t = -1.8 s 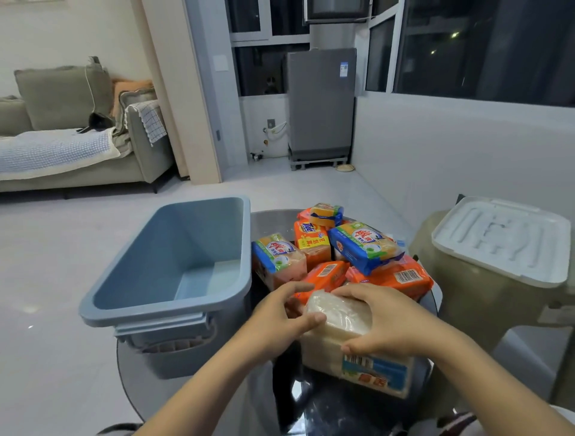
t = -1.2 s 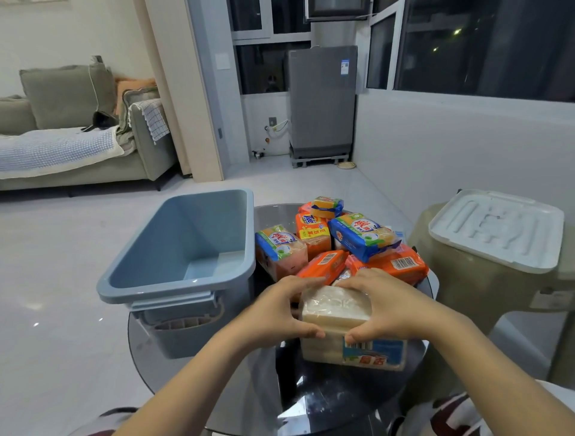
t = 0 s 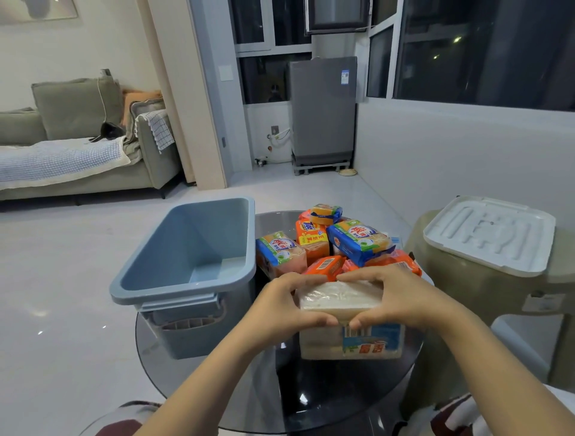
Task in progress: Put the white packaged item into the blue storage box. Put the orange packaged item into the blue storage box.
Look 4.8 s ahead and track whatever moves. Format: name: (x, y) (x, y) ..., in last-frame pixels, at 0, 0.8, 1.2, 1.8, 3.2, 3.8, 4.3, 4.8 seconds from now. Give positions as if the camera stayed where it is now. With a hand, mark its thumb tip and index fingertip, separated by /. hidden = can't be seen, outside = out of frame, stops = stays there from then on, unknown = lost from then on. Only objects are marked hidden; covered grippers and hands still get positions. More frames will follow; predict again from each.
white wrapped soap pack: (349, 324) (278, 244) (229, 228) (226, 261) (242, 270) (222, 252) stops
left hand: (340, 324)/(329, 275) (259, 221)/(264, 186) (218, 187)/(213, 172) (222, 227)/(209, 223) (236, 239)/(241, 257) (259, 188)/(267, 199) (317, 188)/(312, 195) (322, 199)/(322, 210)
right hand: (344, 324)/(330, 275) (269, 208)/(260, 173) (223, 178)/(223, 153) (244, 219)/(238, 224) (247, 218)/(239, 225) (290, 210)/(284, 207) (340, 209)/(334, 205) (333, 206)/(332, 201)

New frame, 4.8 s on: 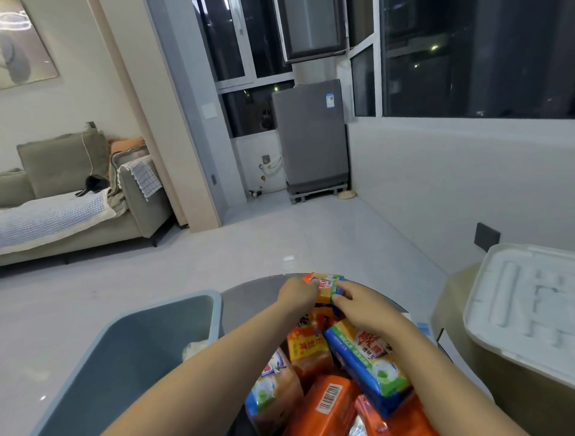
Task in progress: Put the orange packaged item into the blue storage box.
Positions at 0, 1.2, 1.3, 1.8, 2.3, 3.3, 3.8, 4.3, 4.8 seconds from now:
orange wrapped soap bar: (323, 409) (323, 409) (323, 409) (323, 409) (338, 408) outside (310, 425) (214, 358) (169, 395)
orange and pink wrapped soap bar: (404, 420) (404, 420) (404, 420) (404, 420) outside outside outside outside (87, 394)
left hand: (316, 278)/(317, 290) (302, 321)/(286, 319) (302, 320)/(287, 318) (333, 382)/(315, 372) outside/(332, 392) outside/(317, 433) outside/(325, 408) (254, 374)/(277, 349) (140, 332)/(178, 335)
right hand: (331, 291)/(329, 277) (323, 306)/(322, 283) (323, 307)/(322, 283) (331, 359)/(322, 326) (395, 425)/(385, 333) outside/(418, 426) outside/(378, 404) (249, 435)/(265, 367) (155, 386)/(170, 335)

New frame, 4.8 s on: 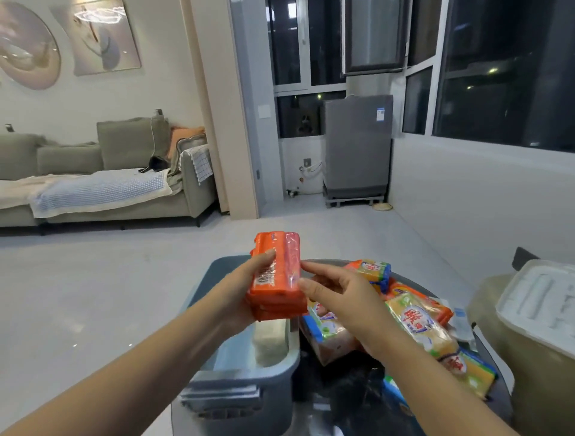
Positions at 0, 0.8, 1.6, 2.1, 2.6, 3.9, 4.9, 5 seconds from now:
orange wrapped soap bar: (274, 307) (239, 371) hidden hidden hidden hidden hidden hidden
orange and pink wrapped soap bar: (276, 268) (244, 336) hidden hidden (264, 368) (268, 357) (276, 352) (276, 353)
left hand: (279, 253)/(291, 265) (254, 315)/(256, 338) unknown
right hand: (299, 279)/(299, 258) (268, 305)/(289, 268) (275, 301)/(291, 268) (275, 303)/(292, 269) (276, 306)/(293, 268) (276, 307)/(292, 271) (287, 300)/(286, 316) (290, 302)/(285, 316)

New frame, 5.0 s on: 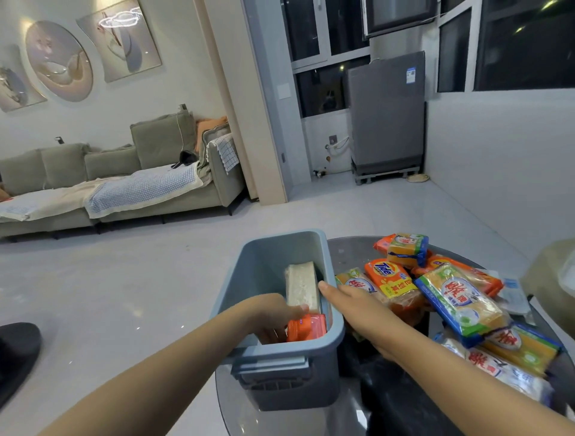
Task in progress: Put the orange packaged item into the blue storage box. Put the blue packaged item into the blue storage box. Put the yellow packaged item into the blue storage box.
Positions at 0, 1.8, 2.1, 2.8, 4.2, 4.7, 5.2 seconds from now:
blue-edged soap multipack: (358, 284) (358, 294) (362, 299) (391, 283) (271, 272) (274, 298) (273, 310)
right hand: (317, 279)/(314, 293) (366, 287)/(369, 288) (369, 296)/(370, 294) (409, 299)/(406, 277) (301, 278)/(295, 257) (305, 283)/(296, 264) (312, 284)/(299, 257)

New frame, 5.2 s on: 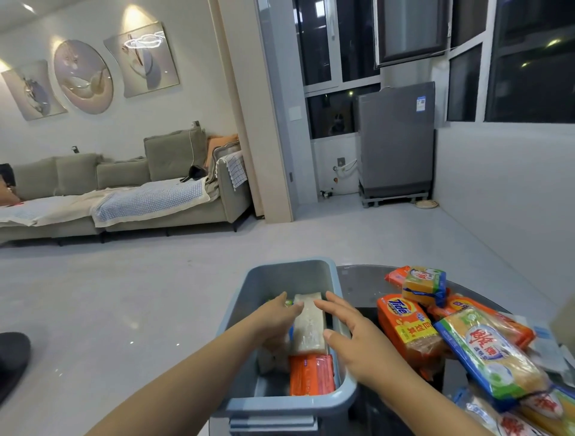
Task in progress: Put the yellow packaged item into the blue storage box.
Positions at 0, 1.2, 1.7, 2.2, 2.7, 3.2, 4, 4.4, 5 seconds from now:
blue-edged soap multipack: (277, 346) (276, 325) stops
orange and yellow Tide soap pack: (410, 327) (441, 352) (416, 327) (412, 339) (420, 366) (444, 327) (277, 320) (270, 347) (263, 373)
left hand: (303, 299)/(284, 291) (435, 296)/(422, 285) (406, 309)/(401, 320) (380, 319)/(397, 334) (385, 337)/(411, 363) (401, 284)/(434, 309) (266, 277)/(275, 297) (275, 320)/(260, 330) (264, 362)/(263, 337)
right hand: (322, 324)/(309, 292) (483, 317)/(473, 306) (465, 325)/(460, 297) (450, 325)/(444, 299) (462, 334)/(453, 314) (457, 316)/(448, 316) (285, 308)/(284, 319) (272, 335)/(285, 335) (275, 365)/(283, 366)

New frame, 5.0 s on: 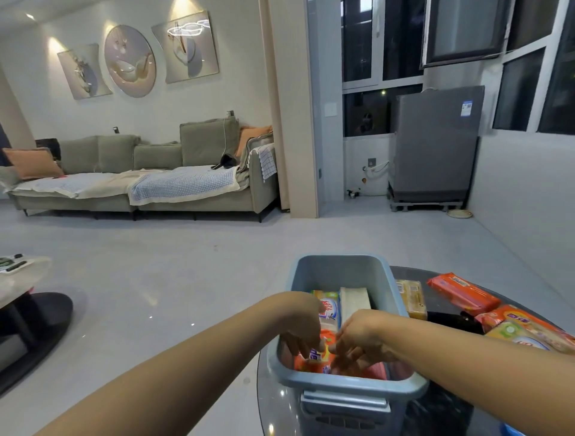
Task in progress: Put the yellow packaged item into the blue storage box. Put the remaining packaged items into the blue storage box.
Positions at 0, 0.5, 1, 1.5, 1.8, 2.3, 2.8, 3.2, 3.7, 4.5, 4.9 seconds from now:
small yellow soap bar with blue-edged wrapper: (411, 299) (411, 299) (411, 299) (411, 299) (411, 299) (408, 296) (430, 313) (474, 318) (491, 291) (359, 318) (332, 310)
yellow soap bar with blue and green wrapper: (519, 339) (519, 339) (519, 339) (519, 339) (530, 363) (514, 363) (527, 341) (543, 331) (548, 310) (366, 272) (333, 274)
left hand: (321, 346)/(316, 323) (330, 318)/(330, 296) (404, 285)/(410, 270) (489, 303)/(490, 287) (449, 300)/(440, 290) (418, 296)/(383, 298) (434, 312)/(413, 311) (481, 319)/(488, 322) (538, 281)/(523, 297) (361, 254)/(366, 282) (306, 262)/(314, 282)
right hand: (329, 351)/(334, 353) (333, 321)/(330, 304) (430, 290)/(422, 276) (535, 324)/(531, 321) (517, 340)/(520, 329) (493, 339)/(500, 318) (515, 317)/(530, 307) (546, 308)/(540, 311) (549, 283)/(522, 288) (366, 255)/(357, 253) (324, 262)/(321, 273)

